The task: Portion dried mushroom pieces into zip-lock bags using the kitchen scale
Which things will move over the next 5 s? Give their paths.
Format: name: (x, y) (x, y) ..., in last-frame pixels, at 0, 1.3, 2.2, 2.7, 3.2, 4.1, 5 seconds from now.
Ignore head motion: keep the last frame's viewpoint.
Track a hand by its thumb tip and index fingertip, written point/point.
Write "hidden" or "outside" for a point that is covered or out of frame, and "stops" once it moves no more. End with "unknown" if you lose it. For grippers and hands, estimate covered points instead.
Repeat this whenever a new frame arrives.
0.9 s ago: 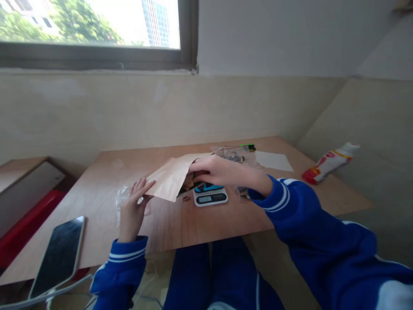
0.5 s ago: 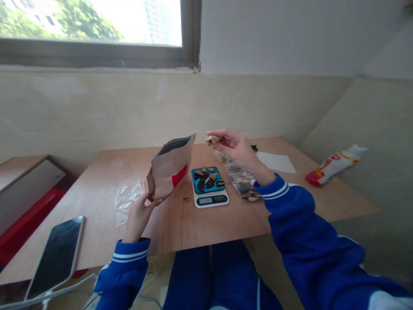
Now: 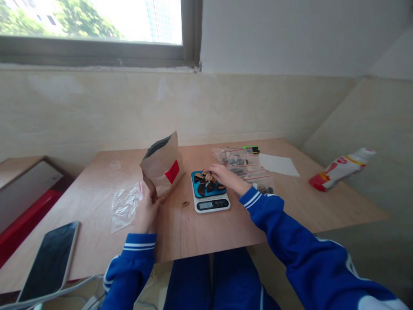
clear zip-lock bag: (126, 205) (126, 205) (126, 205) (127, 202) (116, 200) (135, 225) (180, 188)
right hand: (213, 174)/(204, 173) (217, 180)/(217, 176) (234, 180)/(229, 179) (231, 182)/(229, 180) (230, 175)/(229, 174) (186, 146)/(182, 143) (230, 194)/(225, 190)

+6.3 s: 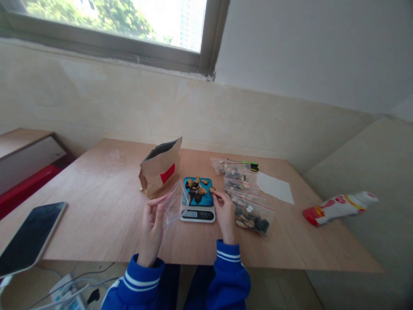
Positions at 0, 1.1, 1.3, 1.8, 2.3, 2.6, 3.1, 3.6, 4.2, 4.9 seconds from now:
clear zip-lock bag: (173, 204) (177, 210) (172, 208) (167, 208) (167, 210) (168, 210) (172, 210) (170, 209) (171, 209) (167, 209)
left hand: (162, 204)/(164, 202) (169, 210)/(169, 205) (165, 210)/(165, 205) (155, 208)/(156, 204) (155, 210)/(157, 206) (156, 210)/(158, 207) (159, 210)/(160, 206) (156, 208)/(158, 205) stops
right hand: (215, 195)/(211, 192) (189, 204)/(186, 193) (199, 198)/(199, 188) (196, 196)/(202, 186) (203, 198)/(208, 189) (200, 197)/(203, 188) (206, 192)/(209, 186) (195, 197)/(191, 190) (201, 199)/(198, 195) (197, 189)/(195, 175)

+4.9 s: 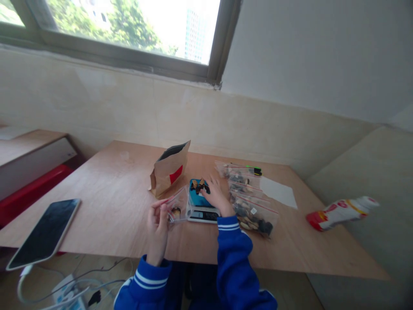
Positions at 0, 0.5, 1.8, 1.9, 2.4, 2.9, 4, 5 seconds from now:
clear zip-lock bag: (176, 208) (177, 207) (176, 208) (176, 208) (176, 208) (174, 207) (191, 211) (196, 223)
dried mushroom pieces: (201, 187) (203, 189) (204, 190) (202, 187) (177, 209) (176, 209) (190, 219) (196, 235)
left hand: (165, 205)/(166, 202) (164, 206)/(166, 203) (165, 206)/(167, 204) (165, 205)/(167, 204) (164, 205)/(165, 204) (162, 205)/(164, 204) (178, 192)/(187, 193) (174, 206)/(180, 205)
right hand: (203, 190)/(201, 177) (211, 189)/(205, 183) (202, 193)/(203, 187) (201, 191)/(202, 184) (191, 193)/(187, 181) (195, 189)/(192, 183) (205, 201)/(205, 200) (223, 213)/(218, 210)

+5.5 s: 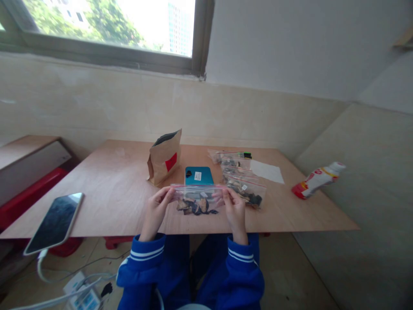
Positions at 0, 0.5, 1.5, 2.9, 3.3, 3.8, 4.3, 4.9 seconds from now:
clear zip-lock bag: (197, 201) (195, 199) (191, 199) (193, 204) (193, 205) (190, 202) (190, 206) (189, 210)
dried mushroom pieces: (197, 207) (194, 205) (191, 203) (193, 207) (193, 208) (188, 206) (190, 210) (189, 214)
left hand: (175, 190)/(179, 189) (173, 189)/(173, 191) (176, 190)/(177, 192) (188, 197)/(190, 198) (189, 198)/(188, 200) (181, 194)/(182, 192) (188, 197)/(188, 198) (188, 199)/(187, 200)
right hand: (223, 190)/(216, 188) (220, 185)/(215, 188) (210, 187)/(207, 188) (195, 196)/(195, 197) (198, 192)/(194, 199) (193, 192)/(190, 190) (198, 191)/(194, 199) (192, 193)/(191, 199)

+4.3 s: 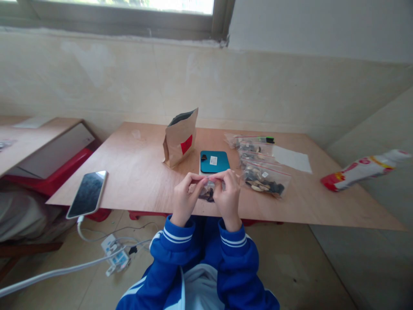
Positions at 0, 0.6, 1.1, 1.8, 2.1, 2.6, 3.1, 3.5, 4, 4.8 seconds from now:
clear zip-lock bag: (206, 189) (206, 193) (206, 192) (205, 191) (204, 189) (203, 190) (199, 190) (195, 189) (194, 189) (250, 179)
dried mushroom pieces: (206, 194) (206, 198) (206, 196) (205, 194) (203, 192) (202, 194) (200, 194) (194, 193) (194, 193) (248, 184)
left hand: (205, 181)/(204, 181) (205, 183)/(204, 184) (201, 181)/(201, 181) (201, 182)/(201, 182) (196, 179)/(196, 180) (194, 179)/(194, 179) (188, 177)/(188, 178) (180, 175)/(179, 176) (170, 172)/(173, 178) (179, 170)/(185, 171)
right hand: (216, 175)/(211, 183) (210, 177)/(208, 183) (206, 180)/(207, 173) (207, 182)/(203, 183) (210, 182)/(206, 185) (207, 185)/(205, 183) (217, 184)/(209, 188) (213, 186)/(208, 183) (219, 183)/(213, 183) (268, 175)/(264, 175)

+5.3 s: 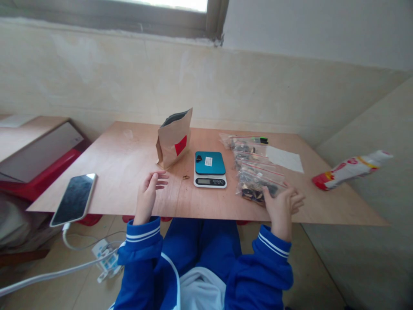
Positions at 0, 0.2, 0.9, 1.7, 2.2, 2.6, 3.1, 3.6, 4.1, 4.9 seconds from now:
clear zip-lock bag: (259, 187) (258, 186) (255, 180) (256, 182) (256, 183) (256, 184) (256, 184) (258, 184) (250, 186) (193, 184)
dried mushroom pieces: (257, 193) (256, 190) (252, 186) (251, 187) (252, 188) (253, 189) (254, 188) (255, 188) (248, 191) hidden
left hand: (158, 172)/(165, 174) (159, 173)/(166, 175) (160, 174)/(165, 175) (161, 174)/(167, 176) (161, 174)/(166, 176) (159, 175)/(164, 177) (159, 174)/(164, 176) (159, 174)/(164, 177) (167, 175)/(172, 177) (194, 179)/(197, 183)
right hand: (263, 188)/(285, 184) (246, 187)/(264, 182) (252, 183)/(262, 174) (245, 190)/(255, 180) (245, 190)/(255, 180) (271, 185)/(277, 176) (261, 189)/(279, 186) (260, 188)/(282, 184) (267, 184)/(267, 185) (206, 198)/(203, 184)

